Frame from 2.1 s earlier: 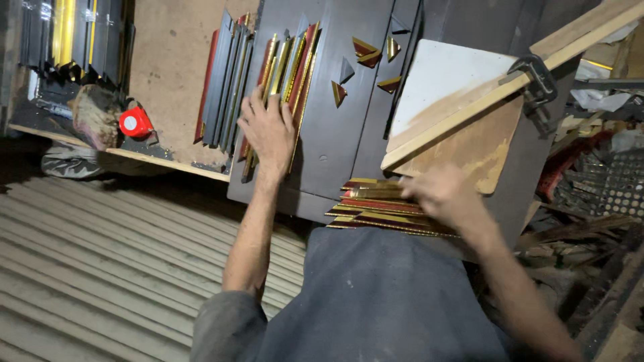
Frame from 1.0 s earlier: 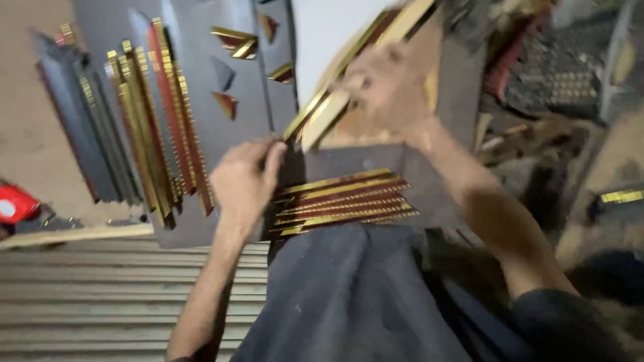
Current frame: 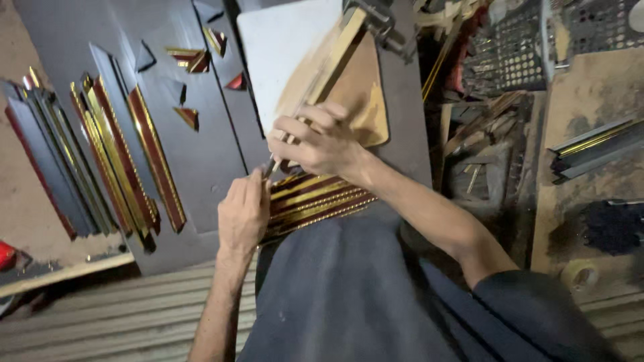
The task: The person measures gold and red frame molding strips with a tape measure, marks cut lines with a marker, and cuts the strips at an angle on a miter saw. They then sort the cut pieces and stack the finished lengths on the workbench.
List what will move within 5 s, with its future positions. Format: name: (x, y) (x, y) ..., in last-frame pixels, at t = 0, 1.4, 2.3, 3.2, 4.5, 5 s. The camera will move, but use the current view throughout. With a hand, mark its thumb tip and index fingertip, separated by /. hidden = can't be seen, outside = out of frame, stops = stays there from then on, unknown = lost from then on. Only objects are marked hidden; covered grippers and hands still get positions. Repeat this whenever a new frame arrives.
red and gold molding strip: (305, 109) (301, 179) (301, 186) (314, 183) stops
red and gold molding strip: hidden (87, 141) hidden (290, 120) (304, 144) (311, 172)
red and gold molding strip: hidden hidden hidden hidden (126, 131) (292, 113)
left hand: (261, 182)/(256, 169) (106, 174)/(77, 156) (8, 14)/outside (255, 174)/(252, 165) (125, 146)/(126, 147) (262, 153)/(238, 135)
right hand: (275, 149)/(277, 143) (309, 172)/(309, 166) (307, 178)/(309, 172) (306, 135)/(293, 109) (308, 144)/(309, 136) (271, 120)/(266, 114)

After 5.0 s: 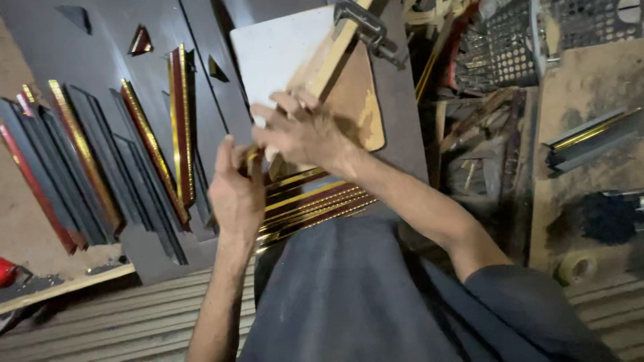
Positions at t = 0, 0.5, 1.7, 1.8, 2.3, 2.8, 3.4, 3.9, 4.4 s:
wooden miter sled with clamped fence: (308, 85) (305, 87) (304, 77) (304, 78) (296, 33) (299, 75) (301, 69) (309, 76) (294, 20)
red and gold molding strip: (282, 119) (298, 103) (302, 176) (302, 176) (302, 176) (302, 176) hidden hidden hidden
red and gold molding strip: hidden hidden (278, 101) (276, 109) (266, 56) (293, 86) (299, 134) (303, 170) (303, 170)
red and gold molding strip: hidden hidden hidden hidden hidden (143, 149) (282, 109) (295, 89) (250, 31)
left hand: (254, 159)/(229, 142) (269, 152)/(262, 161) (259, 165)/(249, 151) (247, 157)/(238, 147) (216, 145)/(206, 140) (181, 179)/(175, 185) (261, 172)/(263, 155) (263, 149)/(255, 138) (158, 174)/(122, 170)
right hand: (262, 127)/(256, 121) (304, 147)/(281, 124) (261, 133)/(263, 126) (276, 104)/(276, 100) (292, 54)/(262, 55) (301, 107)/(294, 91) (273, 139)/(278, 123) (297, 117)/(287, 90) (271, 16)/(264, 18)

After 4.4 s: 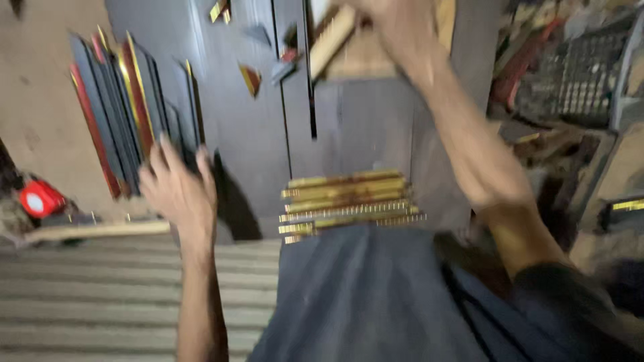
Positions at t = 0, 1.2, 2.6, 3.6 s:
wooden miter sled with clamped fence: (380, 20) (377, 88) (378, 102) (373, 26)
red and gold molding strip: (327, 20) (354, 179) hidden hidden
red and gold molding strip: (189, 116) (357, 98) (325, 188) (348, 172)
red and gold molding strip: hidden (199, 134) (199, 134) (325, 21)
left hand: (205, 150)/(171, 140) (312, 150)/(304, 142) (205, 150)/(194, 134) (209, 145)/(191, 138)
right hand: (355, 9)/(347, 9) (347, 119)/(350, 95) (323, 174)/(318, 157) (353, 18)/(352, 15)

